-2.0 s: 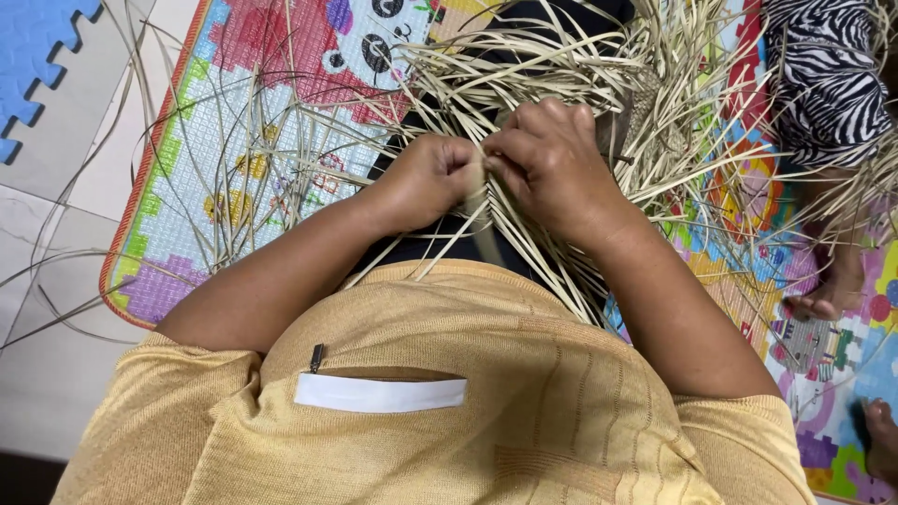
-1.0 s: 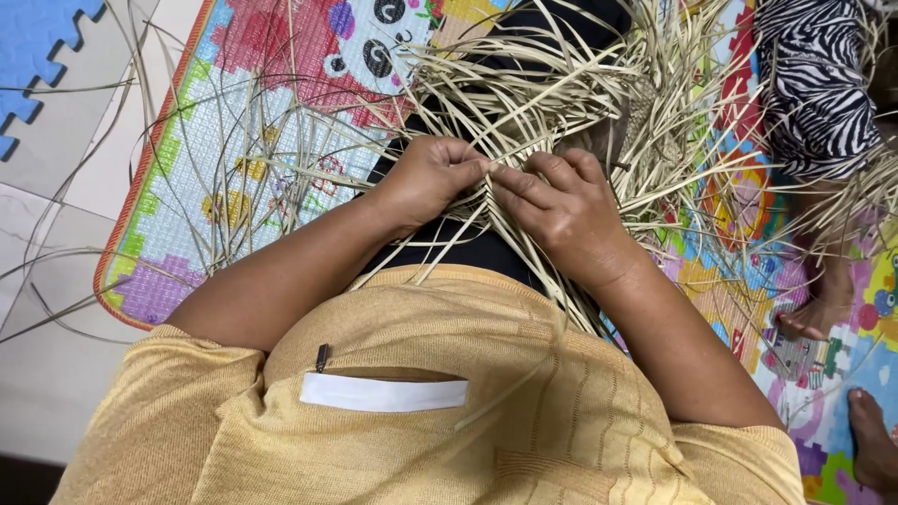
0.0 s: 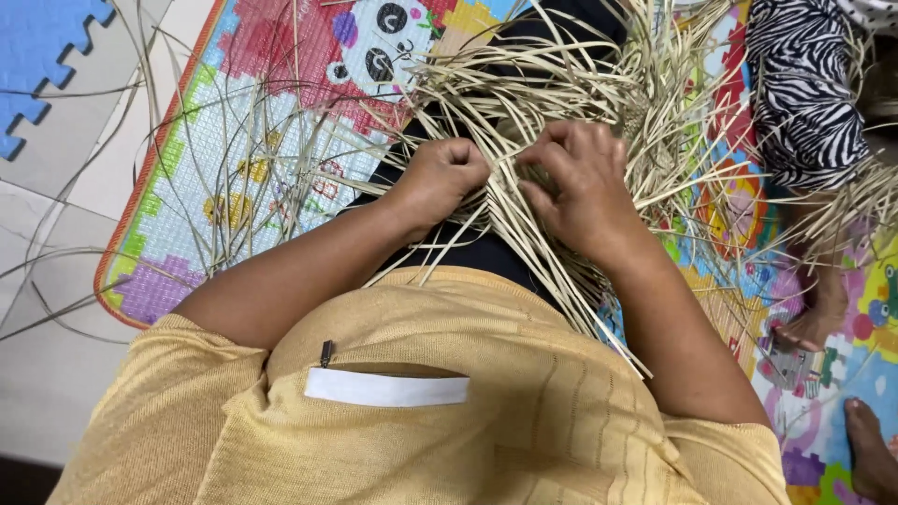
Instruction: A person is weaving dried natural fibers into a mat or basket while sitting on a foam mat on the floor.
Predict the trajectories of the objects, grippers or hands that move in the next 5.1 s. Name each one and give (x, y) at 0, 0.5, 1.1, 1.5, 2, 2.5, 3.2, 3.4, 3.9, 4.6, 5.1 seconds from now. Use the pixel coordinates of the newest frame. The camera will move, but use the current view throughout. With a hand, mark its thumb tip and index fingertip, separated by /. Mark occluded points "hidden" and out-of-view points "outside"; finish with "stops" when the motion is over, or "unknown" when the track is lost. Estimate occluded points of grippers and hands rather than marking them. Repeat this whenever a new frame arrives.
partly woven straw basket: (526, 157) (525, 157) (526, 148) (531, 149) (528, 147) (532, 161) (537, 170) (535, 166) (535, 152) (539, 174) (538, 178)
left hand: (490, 171)/(491, 176) (486, 168)/(489, 171) (491, 163)/(493, 163) (494, 171)/(498, 176) (495, 168)/(494, 175) (504, 182)/(500, 182) (499, 170)/(493, 180) (495, 172)/(489, 176) (500, 155)/(496, 167) (504, 163)/(497, 158) (500, 165)/(502, 164)
right hand: (527, 184)/(524, 161) (532, 193)/(523, 156) (510, 162)/(500, 163) (510, 166)/(515, 160) (511, 180)/(510, 174) (489, 157)/(495, 145) (506, 155)/(516, 155) (493, 139)/(505, 149) (519, 206)/(516, 199) (523, 138)/(516, 137) (500, 143)/(508, 146)

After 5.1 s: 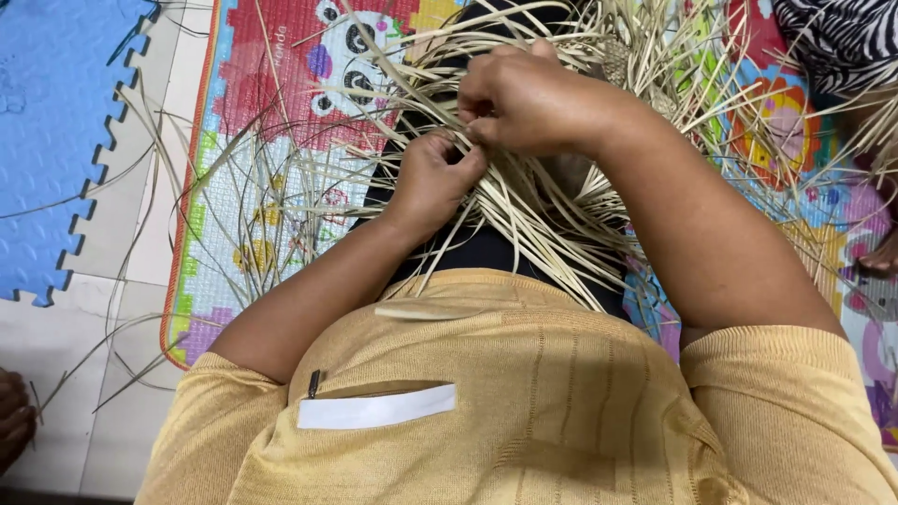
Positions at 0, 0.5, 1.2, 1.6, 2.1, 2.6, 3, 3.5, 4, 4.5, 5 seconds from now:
partly woven straw basket: (522, 161) (519, 139) (521, 149) (524, 152) (530, 137) (526, 137) (506, 132) (507, 126) (500, 138) stops
single dried fiber strip: hidden hidden hidden hidden hidden hidden hidden (412, 100) (314, 31) outside (399, 108)
left hand: (483, 157)/(485, 155) (482, 149)/(485, 153) (475, 148)/(471, 143) (488, 154)/(482, 148) (480, 153)/(479, 152) (479, 153)/(483, 153) (473, 140)/(477, 142) (430, 100)/(436, 107) (304, 9)/outside (234, 4)/(280, 4) (385, 140)/(400, 146)
right hand: (474, 136)/(482, 137) (500, 204)/(507, 197) (514, 146)/(513, 144) (504, 117)/(513, 127) outside unknown

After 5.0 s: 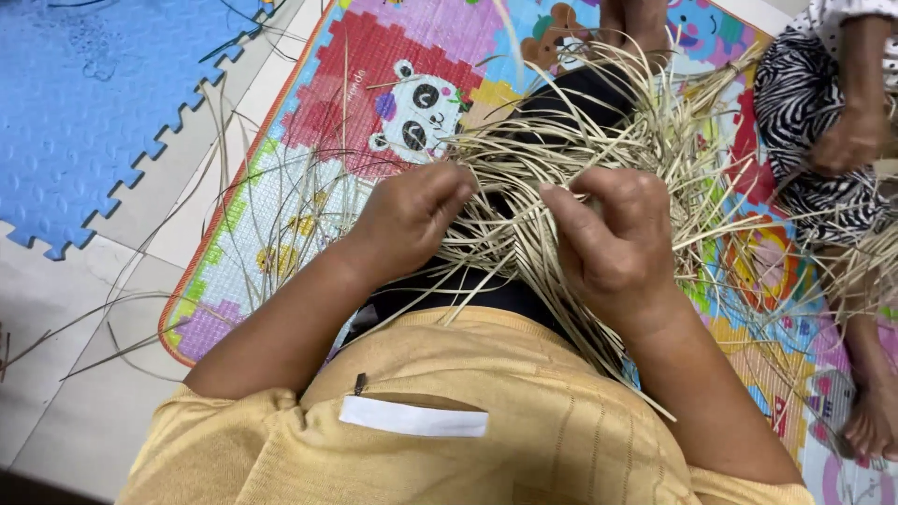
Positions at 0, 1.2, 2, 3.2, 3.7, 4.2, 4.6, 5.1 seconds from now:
single dried fiber strip: (484, 161) (442, 129) (367, 122) hidden hidden hidden hidden hidden
left hand: (465, 185)/(471, 192) (357, 94)/(287, 53) (253, 126)/(255, 136) (521, 204)/(518, 214) (524, 205)/(511, 208) (511, 200)/(509, 203) (510, 200)/(509, 200) (521, 206)/(513, 214)
right hand: (553, 203)/(538, 191) (579, 244)/(581, 211) (655, 204)/(644, 198) (544, 186)/(547, 186) (517, 184)/(515, 187) (567, 241)/(565, 213) (543, 231)/(565, 201) (530, 189)/(523, 194)

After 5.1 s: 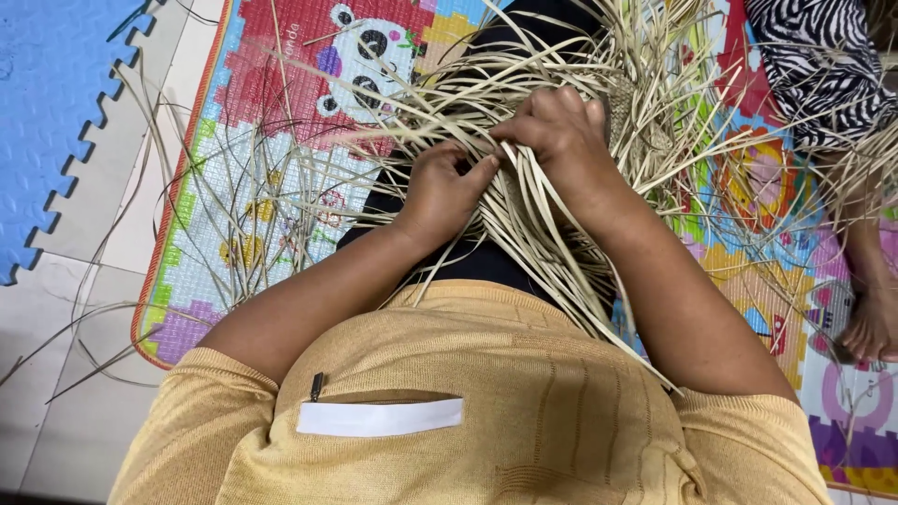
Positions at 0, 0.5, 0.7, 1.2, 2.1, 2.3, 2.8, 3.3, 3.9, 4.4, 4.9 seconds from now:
left hand: (494, 163)/(487, 173) (495, 160)/(489, 159) (496, 171)/(486, 182) (494, 162)/(493, 164) (502, 178)/(492, 192) (513, 169)/(495, 182) (502, 155)/(490, 159) (499, 158)/(493, 155) (509, 153)/(504, 148) (509, 145)/(507, 149) (517, 141)/(511, 146)
right hand: (501, 143)/(495, 149) (520, 180)/(505, 175) (491, 146)/(493, 150) (510, 136)/(509, 144) (495, 134)/(494, 139) (507, 143)/(506, 134) (523, 176)/(518, 174) (511, 130)/(509, 132) (522, 154)/(524, 158) (513, 148)/(521, 141) (529, 133)/(535, 132)

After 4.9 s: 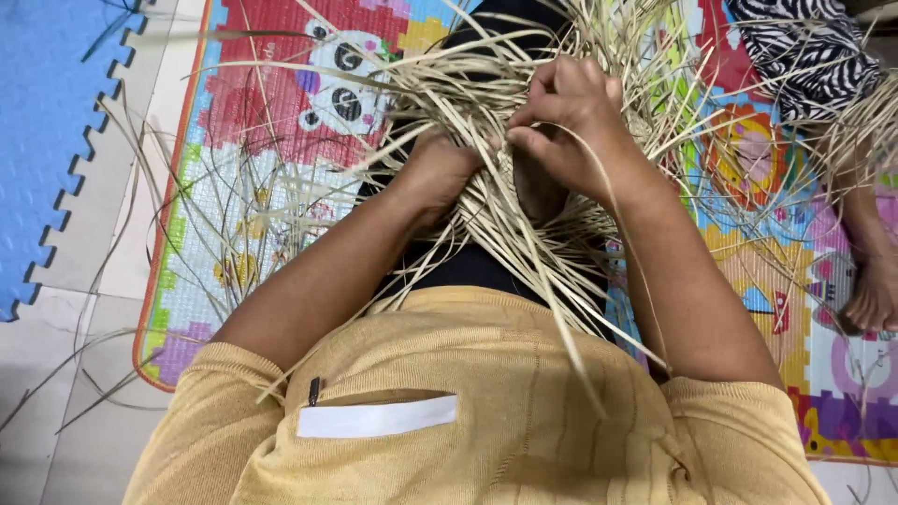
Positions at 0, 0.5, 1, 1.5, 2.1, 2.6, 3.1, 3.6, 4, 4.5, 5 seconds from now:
left hand: (499, 147)/(496, 152) (502, 131)/(500, 129) (502, 135)/(500, 140) (503, 142)/(500, 151) (510, 144)/(501, 152) (498, 143)/(494, 152) (489, 152)/(491, 159) (490, 145)/(477, 132) (505, 142)/(490, 160) (493, 137)/(488, 147) (470, 105)/(450, 122)
right hand: (509, 138)/(515, 136) (503, 138)/(512, 141) (535, 146)/(527, 131) (527, 141)/(524, 143) (502, 119)/(498, 124) (516, 118)/(512, 117) (508, 116)/(511, 120) (522, 189)/(527, 183) (508, 190)/(518, 162) (528, 252)/(500, 257) (544, 257)/(538, 258)

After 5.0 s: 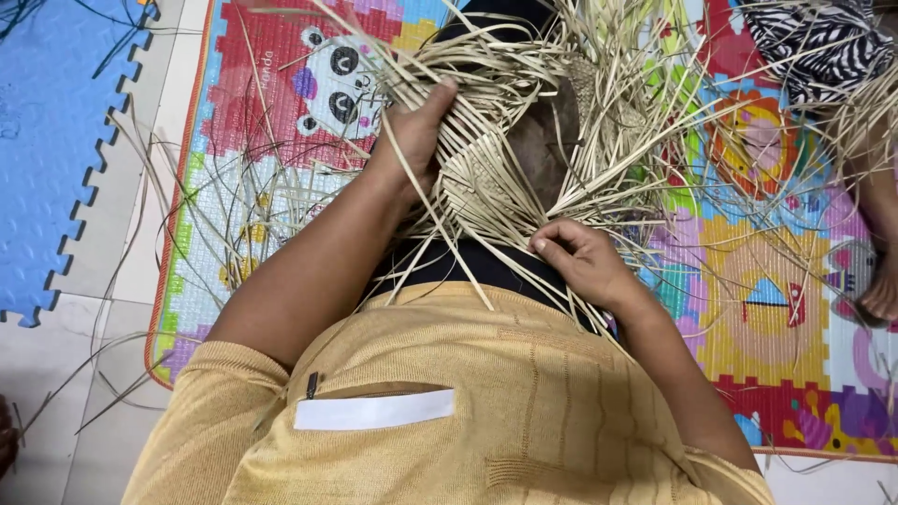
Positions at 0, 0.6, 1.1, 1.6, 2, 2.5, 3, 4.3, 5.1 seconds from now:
left hand: (457, 91)/(440, 111) (509, 136)/(484, 140) (504, 138)/(489, 139) (499, 136)/(470, 121) (494, 130)/(498, 126) (503, 121)/(500, 122) (509, 128)/(481, 153) (510, 124)/(483, 133) (492, 126)/(486, 134)
right hand: (539, 244)/(533, 246) (565, 198)/(556, 195) (521, 139)/(513, 121) (499, 108)/(505, 113) (473, 51)/(478, 57) outside (518, 136)/(508, 127) (510, 138)/(517, 137) (383, 225)/(379, 217)

